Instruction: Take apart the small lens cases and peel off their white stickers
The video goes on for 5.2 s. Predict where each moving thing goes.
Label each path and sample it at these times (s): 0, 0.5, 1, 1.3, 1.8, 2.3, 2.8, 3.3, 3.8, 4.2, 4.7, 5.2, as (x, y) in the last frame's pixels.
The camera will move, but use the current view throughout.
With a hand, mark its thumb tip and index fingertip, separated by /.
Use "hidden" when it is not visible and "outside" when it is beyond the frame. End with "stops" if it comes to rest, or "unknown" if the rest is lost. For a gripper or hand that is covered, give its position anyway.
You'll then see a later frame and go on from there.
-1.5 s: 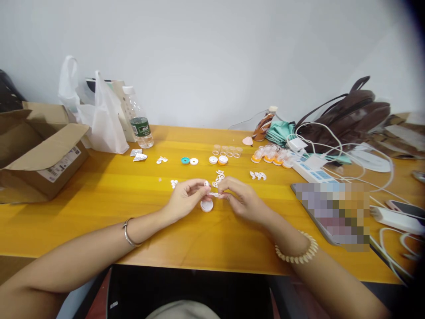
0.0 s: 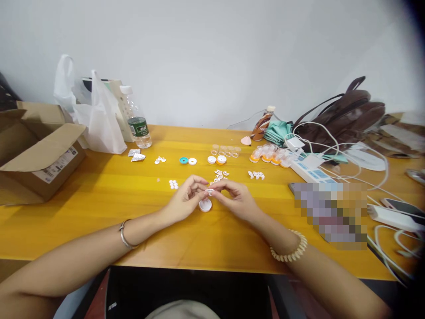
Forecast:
white plastic core piece: (209, 191) (212, 195) (213, 196) (209, 192) (206, 191) (206, 191) (207, 191) (206, 190) (200, 184) (201, 187) (203, 187) (210, 186)
white slotted plastic piece: (212, 192) (214, 197) (216, 198) (213, 195) (212, 191) (213, 193) (214, 193) (213, 193) (229, 174) (226, 177) (224, 177) hidden
left hand: (210, 191)/(208, 185) (210, 196)/(210, 205) (211, 195)/(209, 207) (210, 191)/(209, 202) (210, 191)/(209, 203) (209, 191)/(207, 199) (208, 190)/(206, 199) (208, 190)/(206, 199) (201, 183)/(201, 193) (202, 185)/(201, 194) (203, 187)/(202, 196) (206, 192)/(205, 199)
right hand: (212, 193)/(210, 190) (215, 195)/(219, 199) (216, 192)/(220, 196) (216, 190)/(215, 189) (211, 199)/(212, 188) (212, 199)/(213, 190) (212, 200)/(213, 192) (212, 200)/(216, 191) (227, 176)/(230, 172) (225, 180)/(224, 175) (224, 179)/(222, 172) (217, 186)/(212, 182)

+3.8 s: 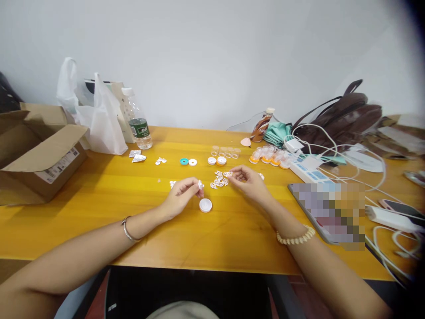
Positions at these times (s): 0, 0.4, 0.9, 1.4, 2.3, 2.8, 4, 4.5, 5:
white round cap: (205, 206) (205, 206) (205, 206) (205, 206) (205, 206) (205, 206) (206, 199) (211, 156) (213, 158)
white plastic core piece: (201, 184) (202, 187) (203, 188) (210, 187) (264, 176) stops
left hand: (201, 184)/(201, 193) (203, 186)/(202, 195) (204, 187)/(203, 196) (207, 193)/(205, 199) (207, 195)/(205, 201) (206, 193)/(204, 200) (208, 204)/(207, 198) (210, 160)/(211, 151) (210, 167)/(210, 160)
right hand: (227, 177)/(230, 173) (225, 181)/(224, 176) (224, 180)/(222, 173) (217, 186)/(213, 183) (263, 173)/(261, 173) (266, 169)/(265, 170) (208, 210)/(210, 202) stops

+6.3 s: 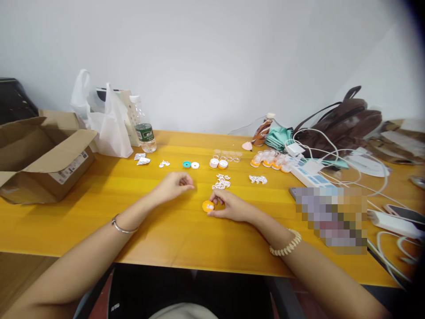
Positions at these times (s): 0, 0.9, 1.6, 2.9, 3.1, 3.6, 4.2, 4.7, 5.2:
small white gear: (211, 206) (211, 206) (211, 207) (210, 208) (210, 208) (211, 207) (179, 181) (179, 186) hidden
left hand: (194, 189)/(191, 189) (202, 197)/(205, 198) (210, 208)/(211, 207) (209, 206)/(209, 207) (209, 207)/(209, 207) (211, 207)/(209, 206) (179, 180)/(178, 180) (178, 188)/(179, 189) (185, 187)/(185, 184)

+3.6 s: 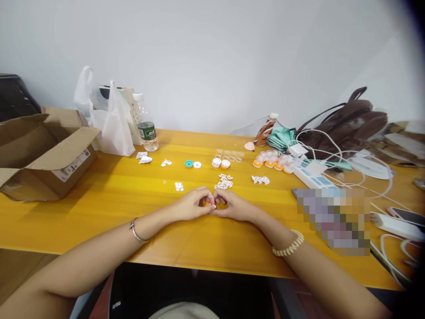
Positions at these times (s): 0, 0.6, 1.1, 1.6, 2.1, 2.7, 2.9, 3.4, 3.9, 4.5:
small white gear: (214, 206) (181, 180) (181, 185) hidden hidden hidden hidden hidden hidden hidden
left hand: (214, 207)/(212, 205) (182, 180)/(180, 179) (181, 187)/(181, 188) (187, 187)/(187, 184) (210, 205)/(209, 205) (210, 204)/(206, 203) stops

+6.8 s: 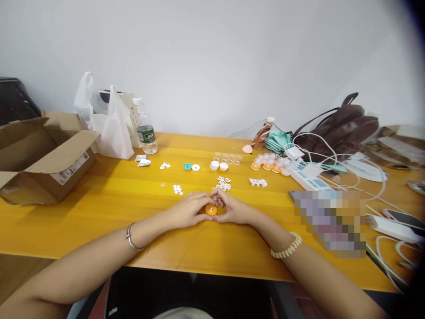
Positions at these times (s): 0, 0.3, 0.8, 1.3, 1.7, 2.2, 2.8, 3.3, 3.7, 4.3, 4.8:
orange disc: (211, 209) (210, 207) (196, 165) stops
orange lens case with white insert: (255, 166) (255, 166) (255, 166) (255, 166) (255, 166) (258, 163) (218, 204) (210, 212) (208, 214) (206, 209) (205, 208)
clear dome cover: (258, 160) (258, 160) (258, 160) (258, 160) (258, 160) (260, 158) (221, 195) (212, 204) stops
small white disc: hidden hidden (210, 211) (210, 211) (210, 211) (210, 211) (168, 166) stops
left hand: (213, 218)/(217, 207) (210, 212)/(214, 202) (196, 167)/(194, 164) (199, 167)/(196, 166) (208, 201)/(208, 197) (211, 210)/(211, 210) (168, 164)/(166, 165) (169, 165)/(167, 165) (202, 221)/(202, 203) (213, 215)/(211, 213) (210, 216)/(207, 213)
right hand: (213, 217)/(211, 202) (213, 220)/(211, 201) (214, 220)/(212, 202) (218, 208)/(218, 195) (258, 157)/(264, 156) (255, 161)/(258, 157) (220, 201)/(217, 187) (210, 216)/(207, 200) (205, 228)/(206, 203) (207, 205)/(210, 201) (208, 209)/(209, 188)

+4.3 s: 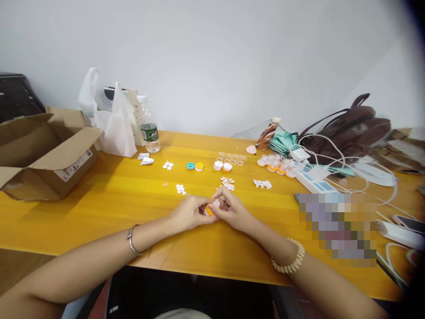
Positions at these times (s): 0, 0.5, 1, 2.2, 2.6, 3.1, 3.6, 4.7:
orange lens case with white insert: (209, 210) (209, 209) (208, 208) (208, 198) (211, 196) (211, 198) (210, 204) (209, 203)
clear dome cover: (216, 205) (216, 205) (215, 205) (209, 191) (212, 189) (201, 178) (211, 155) hidden
left hand: (217, 217)/(214, 215) (213, 217)/(210, 214) (212, 217)/(209, 213) (212, 206)/(214, 196) (210, 207)/(214, 176) (207, 180)/(201, 173) (212, 159)/(214, 152) (205, 163)/(219, 156)
right hand: (211, 206)/(214, 202) (212, 211)/(212, 189) (211, 210)/(213, 185) (210, 206)/(211, 190) (210, 201)/(206, 197) (208, 205)/(212, 198) (206, 215)/(209, 201) (205, 212)/(209, 202)

